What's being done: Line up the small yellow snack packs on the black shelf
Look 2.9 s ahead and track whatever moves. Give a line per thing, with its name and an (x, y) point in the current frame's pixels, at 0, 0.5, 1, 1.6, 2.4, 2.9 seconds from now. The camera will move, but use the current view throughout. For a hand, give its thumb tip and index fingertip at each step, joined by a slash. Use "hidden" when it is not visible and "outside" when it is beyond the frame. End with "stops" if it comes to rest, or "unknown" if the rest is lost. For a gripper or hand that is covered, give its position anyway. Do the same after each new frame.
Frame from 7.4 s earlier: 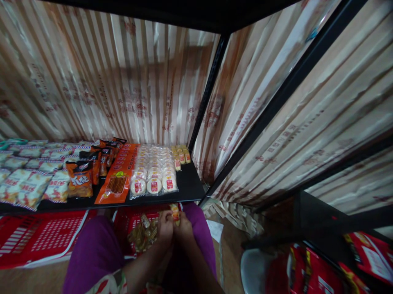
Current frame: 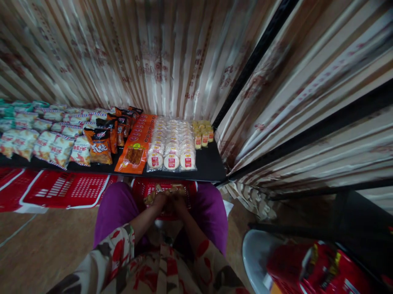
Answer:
small yellow snack pack: hidden (172, 195) (177, 196) (183, 195) (196, 189) (203, 184)

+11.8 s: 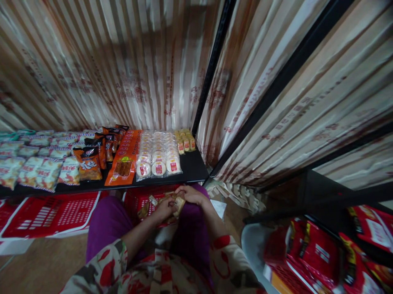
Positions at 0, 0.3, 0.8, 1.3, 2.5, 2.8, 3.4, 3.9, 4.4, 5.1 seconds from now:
small yellow snack pack: (178, 206) (181, 204) (187, 190) (191, 180) (193, 168) (193, 167) (190, 159) (186, 152) (184, 149) (183, 148)
left hand: (179, 209)/(179, 205) (181, 207)/(181, 203) (183, 193)/(185, 190) (184, 183)/(187, 178) (188, 172)/(192, 168) (189, 170)/(193, 167) (187, 166)/(191, 161) (188, 162)/(189, 159) (186, 159)/(188, 156) (187, 159)/(188, 157)
right hand: (179, 197)/(175, 196) (182, 195)/(178, 191) (193, 189)/(190, 186) (197, 184)/(197, 180) (194, 174)/(195, 170) (193, 172)/(195, 166) (191, 166)/(190, 162) (190, 159)/(188, 156) (188, 156)/(185, 154) (189, 158)/(187, 152)

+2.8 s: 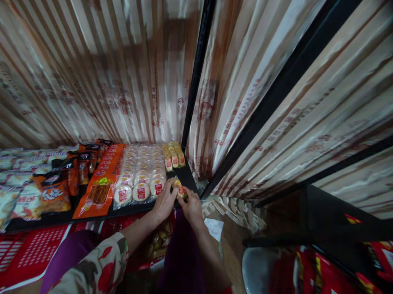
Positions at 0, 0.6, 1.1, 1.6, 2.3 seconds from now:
small yellow snack pack: (180, 189) (177, 179) (173, 170) (170, 166) (169, 165)
left hand: (174, 194)/(180, 188) (172, 188)/(178, 180) (174, 182)/(176, 178) (172, 179)/(175, 174) (174, 178)/(175, 176)
right hand: (180, 196)/(182, 187) (178, 187)/(178, 182) (178, 178)/(175, 174) (175, 174)/(172, 171) (176, 176)/(175, 169)

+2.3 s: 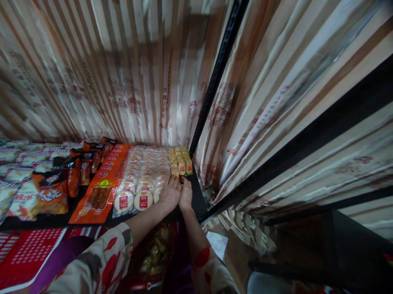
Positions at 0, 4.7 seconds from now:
left hand: (180, 189)/(181, 185) (150, 247)/(156, 230)

